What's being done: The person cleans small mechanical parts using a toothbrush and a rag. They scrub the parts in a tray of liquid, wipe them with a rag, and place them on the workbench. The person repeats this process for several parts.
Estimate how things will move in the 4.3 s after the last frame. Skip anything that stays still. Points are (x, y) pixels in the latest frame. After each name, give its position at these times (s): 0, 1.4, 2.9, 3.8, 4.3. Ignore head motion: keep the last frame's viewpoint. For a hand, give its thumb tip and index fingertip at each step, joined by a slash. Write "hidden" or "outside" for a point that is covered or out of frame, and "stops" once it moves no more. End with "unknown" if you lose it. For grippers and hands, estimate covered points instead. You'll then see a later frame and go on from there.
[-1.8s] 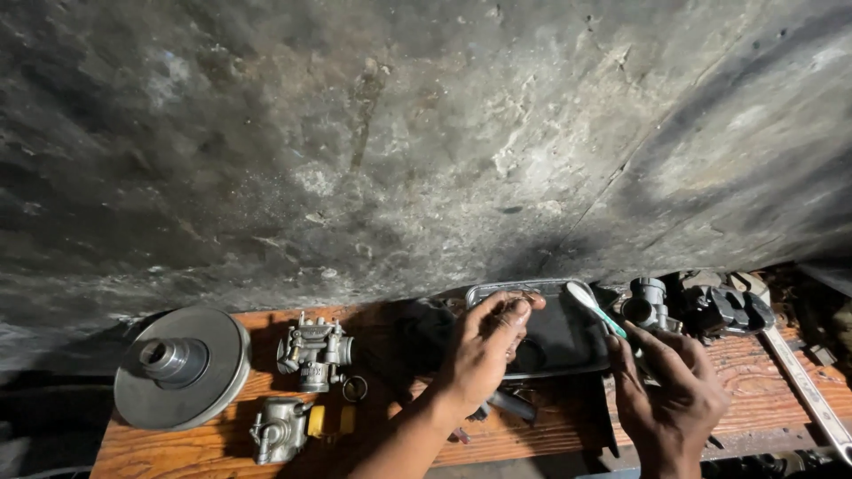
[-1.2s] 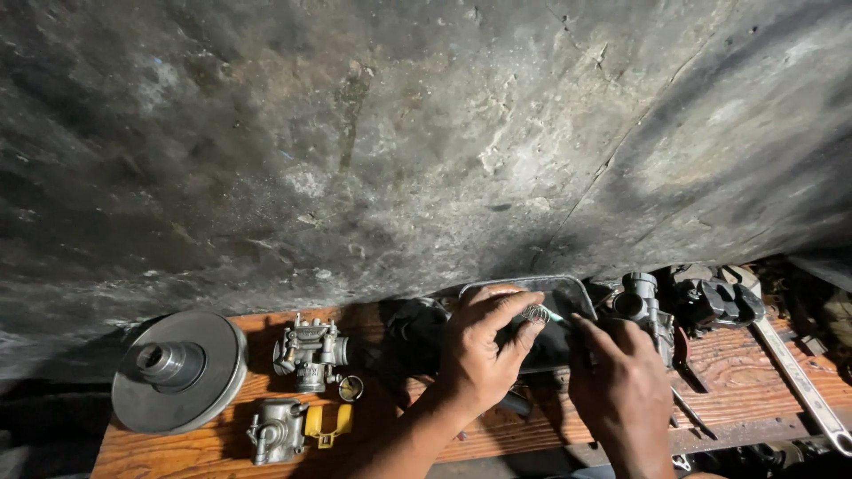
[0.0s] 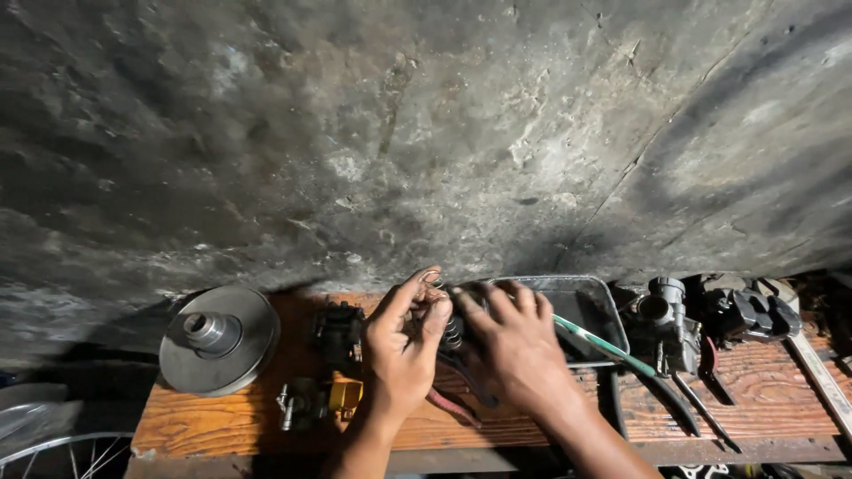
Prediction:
metal coil spring: (445, 309) (477, 299) (485, 307) (480, 302) (489, 287)
dark gray rag: (466, 333) (514, 327) (516, 332) (519, 320) (562, 276)
left hand: (443, 305)/(435, 271) (502, 321)/(481, 257) (489, 314)/(476, 311) (464, 308)/(458, 282) (452, 300)/(451, 277)
right hand: (462, 347)/(459, 288) (516, 313)/(516, 291) (511, 338)/(525, 318) (508, 322)/(520, 297) (584, 305)/(589, 251)

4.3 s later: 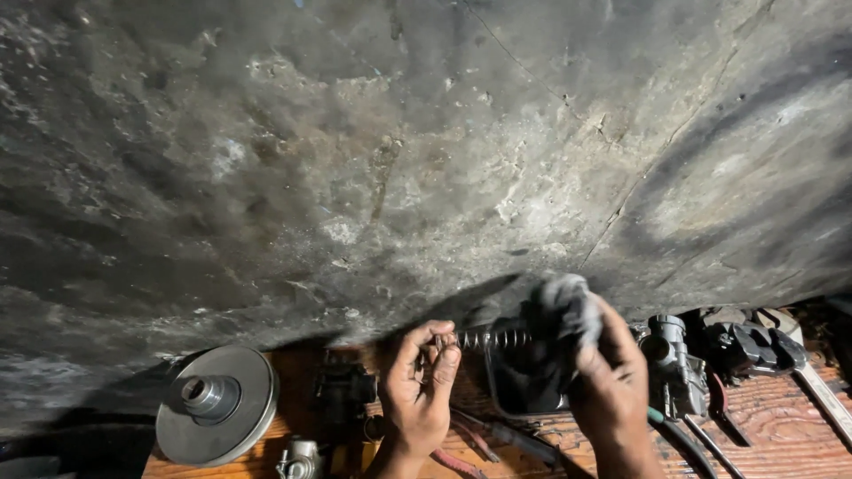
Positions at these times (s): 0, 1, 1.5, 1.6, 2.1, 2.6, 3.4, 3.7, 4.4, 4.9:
metal coil spring: (487, 338) (479, 354) (490, 346) (490, 347) (490, 346) (474, 355) (482, 354) (490, 360) (474, 368) (482, 375)
dark gray rag: (558, 326) (518, 364) (524, 360) (519, 362) (522, 362) (508, 369) (510, 354) (514, 360) (534, 350) (514, 351)
left hand: (451, 354)/(448, 329) (460, 347)/(467, 373) (479, 358)/(475, 344) (476, 355)/(474, 351) (483, 364)/(476, 348) (474, 360)/(467, 341) (494, 372)/(481, 351) (500, 375)/(488, 348) (474, 361)/(475, 341) (478, 361)/(485, 344)
right hand: (583, 354)/(583, 295) (525, 363)/(526, 341) (532, 352)/(537, 329) (529, 357)/(534, 331) (532, 356)/(536, 332) (518, 363)/(516, 341) (540, 363)/(507, 329) (515, 364)/(512, 331) (546, 340)/(554, 314) (514, 344)/(507, 322)

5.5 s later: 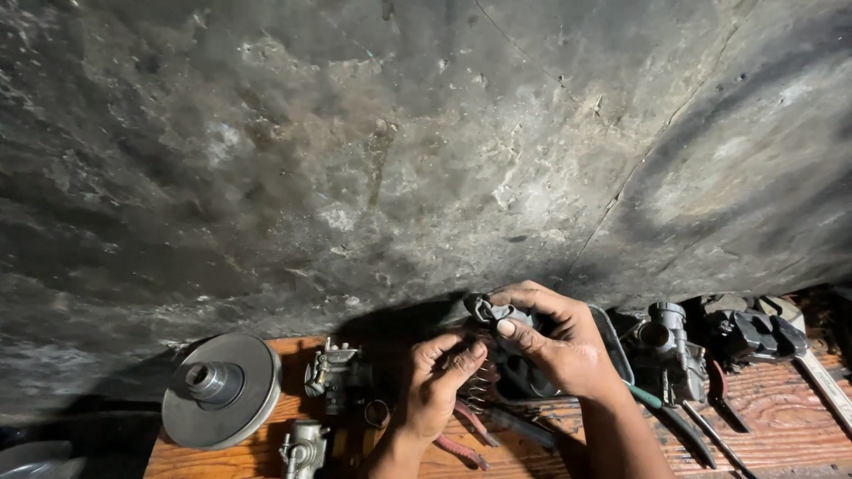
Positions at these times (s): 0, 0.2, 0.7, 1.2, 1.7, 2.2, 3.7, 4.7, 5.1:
left hand: (483, 345)/(494, 352) (486, 347)/(494, 355) (485, 349)/(490, 358) (485, 348)/(486, 365) (484, 347)/(484, 366) (482, 346)/(478, 367) (473, 345)/(481, 361) (478, 340)/(489, 351) (480, 340)/(487, 357)

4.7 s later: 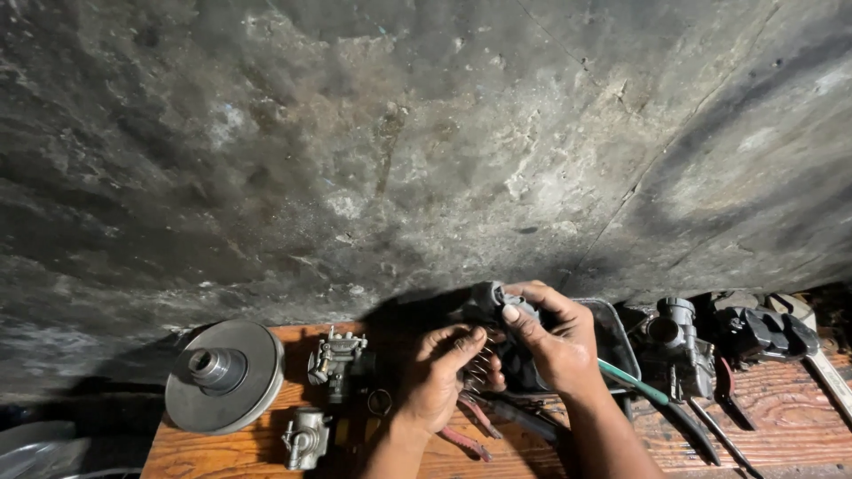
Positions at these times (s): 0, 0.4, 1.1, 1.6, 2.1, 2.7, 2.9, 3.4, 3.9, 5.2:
metal coil spring: (483, 357) (484, 357) (483, 346) (488, 353) (489, 355) (460, 341) (469, 317) (466, 311) (461, 309) (461, 326)
dark gray rag: (510, 329) (511, 329) (526, 321) (522, 322) (519, 324) (498, 330) (497, 329) (485, 322) (486, 320) (479, 316)
left hand: (484, 332)/(494, 344) (486, 333)/(493, 350) (478, 331)/(499, 331) (485, 336)/(505, 335) (486, 338)/(504, 338) (459, 326)/(470, 315) (465, 332)/(462, 312) (460, 329)/(458, 308) (457, 330)/(455, 306) (461, 325)/(468, 303)
right hand: (506, 312)/(501, 297) (507, 313)/(503, 296) (538, 292)/(537, 280) (527, 300)/(523, 286) (523, 303)/(519, 289) (503, 316)/(499, 306) (486, 324)/(487, 308) (489, 338)/(482, 311) (492, 344)/(493, 303) (490, 337)/(476, 314)

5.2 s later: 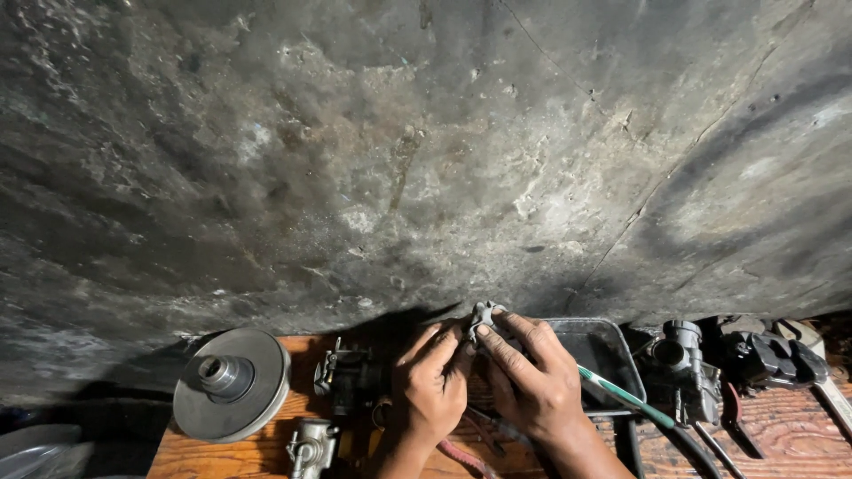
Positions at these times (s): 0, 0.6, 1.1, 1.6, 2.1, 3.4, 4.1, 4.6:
metal coil spring: (467, 342) hidden hidden hidden hidden hidden (463, 343) (449, 322)
dark gray rag: (485, 333) (488, 331) (497, 327) (485, 329) (485, 330) (489, 326) (484, 339) (472, 345)
left hand: (467, 340)/(474, 319) (472, 341)/(476, 329) (475, 340)/(479, 330) (461, 339)/(468, 320) (455, 342)/(467, 319) (477, 341)/(475, 325) (470, 345)/(478, 331) (453, 334)/(451, 314)
right hand: (495, 354)/(482, 330) (491, 361)/(480, 337) (495, 355)/(484, 332) (479, 366)/(473, 334) (481, 367)/(475, 333) (492, 352)/(482, 321) (495, 355)/(490, 321) (470, 358)/(463, 327)

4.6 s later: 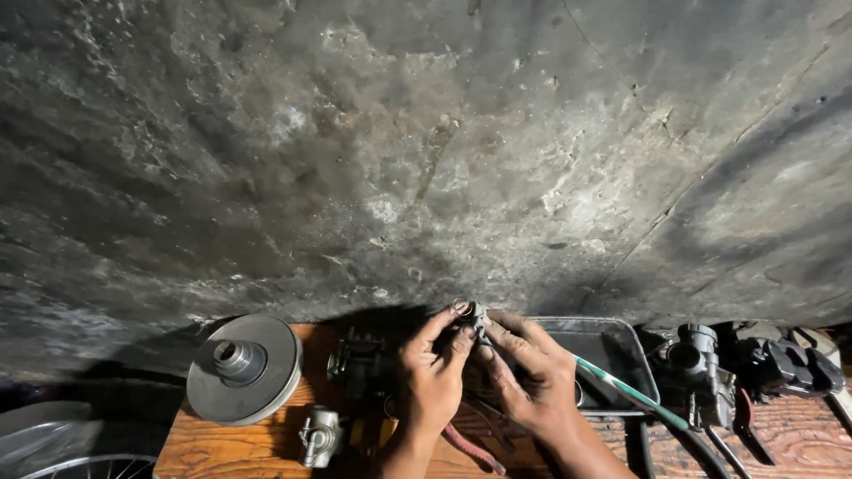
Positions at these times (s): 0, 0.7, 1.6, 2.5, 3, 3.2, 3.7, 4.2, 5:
metal coil spring: (465, 315) (456, 318) (421, 323) (360, 394) (372, 403) (366, 407) stops
dark gray rag: (489, 339) (484, 340) (482, 340) (469, 356) stops
left hand: (469, 328)/(466, 308) (457, 325)/(450, 305) (414, 325)/(403, 309) (364, 401)/(353, 380) (374, 415)/(362, 396) (371, 413)/(362, 387) (376, 415)/(361, 378) (378, 406)/(361, 378) (381, 404)/(366, 363)
right hand: (487, 352)/(480, 321) (490, 349)/(488, 330) (481, 357)/(483, 320) (473, 371)/(469, 344) (475, 367)/(471, 342) (477, 365)/(472, 341) (474, 367)/(471, 345) (483, 362)/(480, 339) (484, 360)/(482, 342)

